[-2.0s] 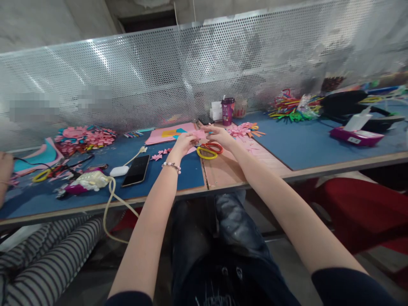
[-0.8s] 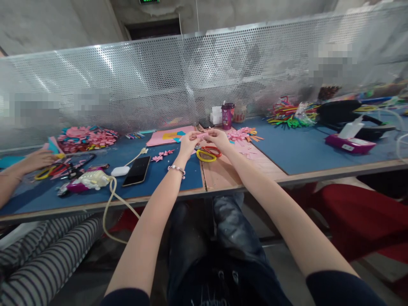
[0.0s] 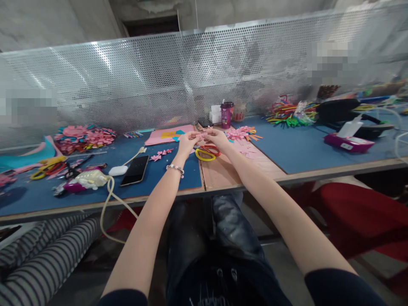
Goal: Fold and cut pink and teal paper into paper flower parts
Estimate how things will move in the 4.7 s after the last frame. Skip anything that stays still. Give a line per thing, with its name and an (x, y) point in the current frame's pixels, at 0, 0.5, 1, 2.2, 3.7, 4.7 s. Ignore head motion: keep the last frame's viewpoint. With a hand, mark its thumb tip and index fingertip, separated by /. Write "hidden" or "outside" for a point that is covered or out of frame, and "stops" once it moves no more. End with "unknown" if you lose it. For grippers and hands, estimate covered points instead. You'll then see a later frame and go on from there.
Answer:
right hand: (201, 136)/(205, 136) (201, 137)/(205, 136) (199, 141)/(205, 145) (200, 143)/(207, 147) (203, 140)/(205, 142) (203, 138)/(206, 137)

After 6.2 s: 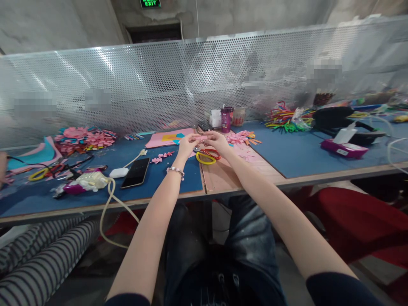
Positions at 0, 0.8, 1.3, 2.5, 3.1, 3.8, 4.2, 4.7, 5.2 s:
right hand: (203, 141)/(204, 135) (203, 141)/(205, 137) (201, 141)/(203, 139) (200, 143)/(204, 147) (202, 140)/(204, 142) (204, 138)/(203, 141) (204, 139)/(205, 143) (203, 142)/(202, 142) (204, 145)/(197, 141)

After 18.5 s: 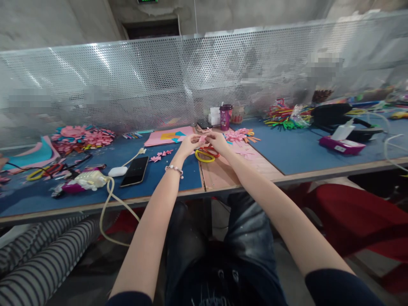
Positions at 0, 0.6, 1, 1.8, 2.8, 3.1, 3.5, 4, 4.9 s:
left hand: (206, 143)/(203, 138) (200, 137)/(201, 138) (200, 138)/(201, 139) (198, 140)/(197, 143) (202, 143)/(203, 142) (203, 143)/(202, 141) (203, 144)/(201, 142) (200, 142)/(199, 142) (199, 140)/(196, 142)

